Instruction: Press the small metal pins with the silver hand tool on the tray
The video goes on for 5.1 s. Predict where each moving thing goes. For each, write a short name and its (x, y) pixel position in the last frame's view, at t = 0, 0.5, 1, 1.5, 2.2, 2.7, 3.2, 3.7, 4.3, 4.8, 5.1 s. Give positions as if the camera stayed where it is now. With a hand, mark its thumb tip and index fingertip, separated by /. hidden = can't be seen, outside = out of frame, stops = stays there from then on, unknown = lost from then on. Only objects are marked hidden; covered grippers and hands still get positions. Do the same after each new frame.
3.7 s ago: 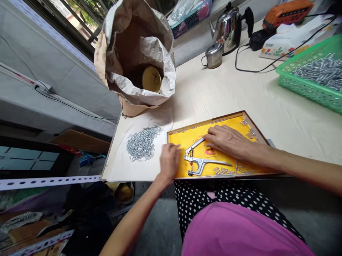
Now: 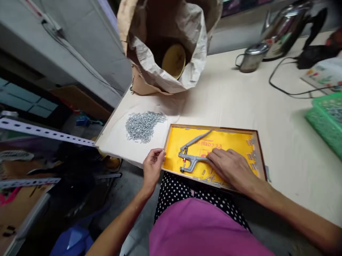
silver hand press pliers: (192, 157) (188, 152) (224, 155) (206, 140) (206, 151) (198, 155) stops
small metal pin: (164, 151) (162, 155) (161, 158) (176, 157) (179, 150) (191, 159) (191, 160) (191, 162) (190, 163) (190, 163) hidden
left hand: (163, 153)/(162, 152) (163, 154)/(161, 154) (164, 159)/(162, 158) (180, 154)/(174, 156) (183, 150)/(178, 150) (196, 161)/(187, 163) (197, 163)/(187, 165) (198, 163)/(187, 166) (196, 163)/(186, 165) (195, 163)/(185, 166) (192, 160)/(189, 158)
right hand: (210, 161)/(210, 164) (198, 158)/(197, 160) (237, 164)/(231, 166) (216, 148)/(213, 149) (215, 155)/(214, 158) (209, 158)/(207, 160) (209, 158)/(206, 159) (210, 159)/(206, 161) (209, 159)/(204, 161) (205, 160)/(204, 138) (206, 159)/(208, 147)

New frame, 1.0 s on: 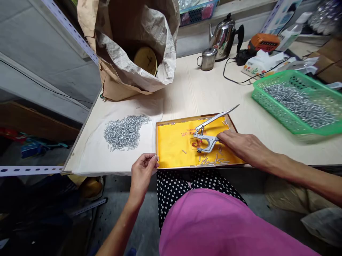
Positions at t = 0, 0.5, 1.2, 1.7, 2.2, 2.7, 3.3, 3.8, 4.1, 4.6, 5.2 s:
silver hand press pliers: (209, 137) (193, 128) (195, 138) (188, 145) (188, 145) (189, 145) (188, 145) (189, 145) (188, 145) (195, 144) (196, 141)
small metal pin: (156, 156) (170, 151) (171, 143) (184, 149) (184, 151) (185, 152) (184, 153) (184, 154) hidden hidden hidden
left hand: (159, 156)/(156, 157) (174, 146)/(168, 151) (175, 142)/(170, 145) (189, 149)/(181, 155) (191, 151)/(182, 157) (191, 151)/(182, 158) (190, 151)/(181, 157) (188, 152)/(180, 158) (185, 150)/(181, 150) (197, 146)/(196, 134) (199, 147)/(199, 143)
right hand: (222, 142)/(218, 145) (203, 133)/(200, 135) (203, 140)/(203, 143) (198, 145)/(197, 147) (199, 145)/(196, 147) (200, 145)/(196, 148) (199, 146)/(195, 149) (196, 148)/(190, 128) (196, 146)/(194, 136) (200, 143)/(197, 138) (198, 141)/(198, 136)

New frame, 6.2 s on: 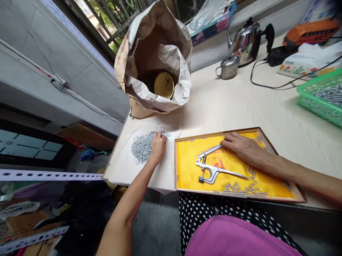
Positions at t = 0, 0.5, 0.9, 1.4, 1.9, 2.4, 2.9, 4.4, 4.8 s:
silver hand press pliers: (212, 167) (212, 167) (219, 162) (217, 162) (212, 163) (212, 164) (213, 165) (219, 160) (212, 166)
small metal pin: hidden (166, 138) (199, 171) (200, 164) (205, 169) (206, 172) (206, 173) hidden hidden
left hand: (163, 140)/(166, 141) (165, 139)/(167, 142) (204, 169)/(198, 172) (204, 167)/(197, 164) (207, 169)/(202, 173) (213, 173)/(201, 178) (212, 173)/(200, 179) (222, 163)/(217, 160) (215, 158)/(209, 145)
right hand: (226, 146)/(224, 150) (226, 145)/(225, 149) (235, 139)/(233, 142) (232, 138)/(230, 142) (222, 141)/(224, 146) (223, 142)/(224, 146) (225, 170)/(214, 144) (226, 158)/(226, 160) (227, 164)/(225, 166)

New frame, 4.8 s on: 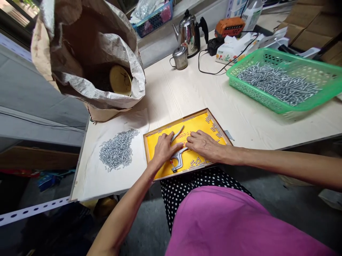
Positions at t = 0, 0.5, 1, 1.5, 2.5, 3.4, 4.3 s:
small metal pin: hidden hidden hidden (151, 149) (170, 158) (170, 161) hidden
left hand: (179, 143)/(174, 134) (165, 136)/(166, 136) (129, 142)/(129, 142) (150, 150)/(151, 150) (173, 157)/(169, 162) (175, 159)/(169, 165) (182, 151)/(175, 137)
right hand: (189, 146)/(188, 147) (191, 151)/(189, 154) (191, 151)/(189, 154) (190, 151)/(188, 153) (192, 150)/(191, 154) (186, 151)/(181, 138) (182, 148)/(181, 138)

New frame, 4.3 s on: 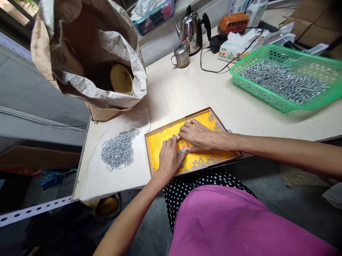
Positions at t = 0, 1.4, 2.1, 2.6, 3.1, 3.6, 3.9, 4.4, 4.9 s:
silver hand press pliers: (182, 149) (185, 152) (184, 151) (178, 147) (191, 133) (180, 151) stops
small metal pin: hidden hidden (142, 136) (170, 155) (172, 157) (174, 158) (175, 160) stops
left hand: (184, 151)/(178, 137) (133, 135)/(135, 134) (142, 136)/(143, 137) (172, 153)/(169, 157) (175, 162)/(174, 165) (178, 156)/(174, 161) (177, 159)/(174, 164) stops
right hand: (185, 148)/(183, 138) (200, 151)/(200, 155) (199, 151)/(199, 155) (191, 144)/(192, 148) (207, 133)/(208, 137) (194, 149)/(192, 153) (194, 149)/(192, 152) (193, 150)/(191, 149) (190, 151)/(185, 134)

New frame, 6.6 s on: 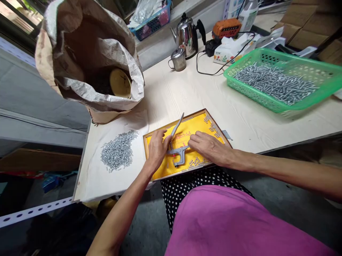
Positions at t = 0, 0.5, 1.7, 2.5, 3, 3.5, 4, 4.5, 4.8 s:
silver hand press pliers: (178, 149) (193, 134) (180, 149) (178, 149) (178, 149) (178, 149) (180, 150) (185, 149) (183, 151)
left hand: (169, 137)/(168, 135) (174, 163)/(175, 163) (137, 135)/(139, 138) (171, 156)/(171, 161) (174, 156)/(171, 163) (174, 156)/(171, 163) (183, 153)/(179, 137) (186, 151)/(185, 147) (184, 149)/(182, 144)
right hand: (193, 147)/(192, 151) (212, 136)/(208, 137) (190, 148)/(191, 149) (190, 147)/(189, 151) (190, 148)/(189, 151) (185, 150)/(180, 134) (186, 151)/(182, 139) (189, 146)/(189, 147) (188, 148)/(186, 145)

